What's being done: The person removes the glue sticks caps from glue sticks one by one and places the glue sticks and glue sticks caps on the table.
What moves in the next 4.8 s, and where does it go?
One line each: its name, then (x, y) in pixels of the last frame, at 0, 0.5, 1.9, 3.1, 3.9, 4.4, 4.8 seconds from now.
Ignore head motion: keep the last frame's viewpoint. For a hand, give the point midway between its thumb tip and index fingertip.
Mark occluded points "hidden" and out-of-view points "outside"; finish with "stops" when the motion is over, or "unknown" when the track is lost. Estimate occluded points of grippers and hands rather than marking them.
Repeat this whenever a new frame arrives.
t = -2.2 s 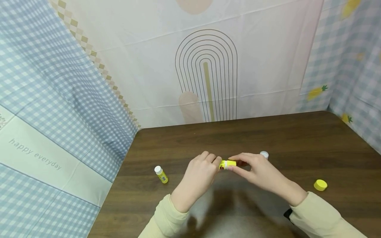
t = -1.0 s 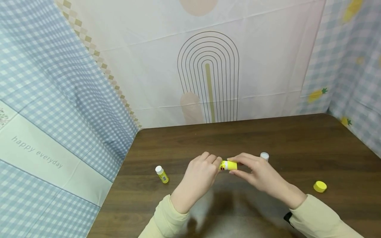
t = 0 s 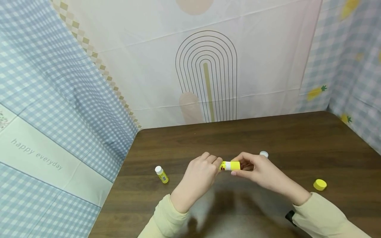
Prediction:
yellow glue stick: (223, 166) (225, 167) (223, 167) (215, 167) stops
yellow glue stick cap: (236, 166) (237, 167) (246, 167) (304, 161) (323, 192) (330, 196) (330, 197)
left hand: (221, 165) (222, 165) (220, 166) (212, 166) stops
right hand: (233, 170) (232, 165) (246, 169) (300, 162) (320, 192) (325, 197) (326, 200)

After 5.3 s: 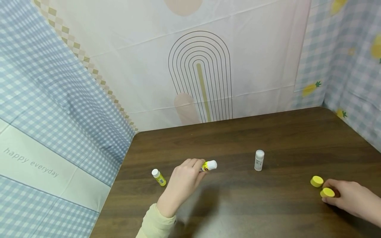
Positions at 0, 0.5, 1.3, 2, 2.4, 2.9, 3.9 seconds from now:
yellow glue stick: (206, 167) (185, 172) (175, 178) stops
left hand: (207, 168) (190, 174) (180, 180) stops

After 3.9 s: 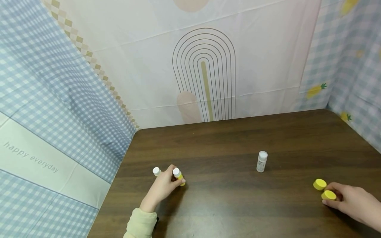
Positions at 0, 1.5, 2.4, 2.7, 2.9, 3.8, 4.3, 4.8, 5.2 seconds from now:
white glue stick: (261, 163) (261, 163) (261, 163) (261, 163) (261, 162) (255, 157) (232, 138) (225, 141) (224, 153)
clear glue stick cap: (263, 155) (263, 155) (263, 155) (263, 155) (263, 155) (261, 152) (241, 136) (233, 141) (232, 153)
left hand: (183, 178) (187, 166) (250, 160) (260, 162) (264, 163) (258, 161) (232, 141) (222, 144) (219, 155)
right hand: (324, 198) (324, 197) (324, 196) (324, 195) (325, 195) (326, 195) (326, 195) (326, 195) (329, 187)

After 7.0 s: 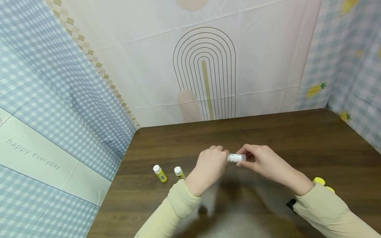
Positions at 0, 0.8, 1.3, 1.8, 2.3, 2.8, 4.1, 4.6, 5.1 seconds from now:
white glue stick: (232, 158) (230, 158) (229, 159) (229, 160) (228, 160) (226, 162) (224, 164) (224, 165) (216, 166)
clear glue stick cap: (242, 158) (241, 159) (240, 159) (241, 161) (242, 161) (254, 160) (297, 171) (301, 175) (302, 177)
left hand: (225, 159) (223, 158) (222, 159) (222, 160) (221, 161) (221, 162) (219, 165) (220, 167) (219, 170)
right hand: (239, 161) (237, 161) (237, 161) (240, 163) (242, 164) (254, 161) (294, 174) (300, 177) (301, 178)

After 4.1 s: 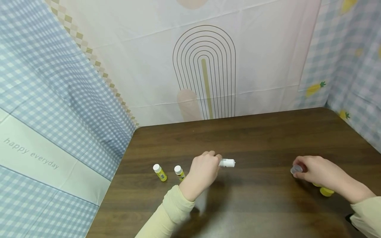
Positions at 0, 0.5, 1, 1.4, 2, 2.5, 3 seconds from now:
white glue stick: (224, 163) (224, 164) (216, 165) (210, 168) (206, 171) (204, 172) hidden
clear glue stick cap: (296, 170) (301, 174) (301, 175) (301, 176) (302, 176) (302, 176) hidden
left hand: (219, 164) (220, 166) (219, 169) (214, 172) (210, 175) (208, 175) unknown
right hand: (294, 173) (299, 176) stops

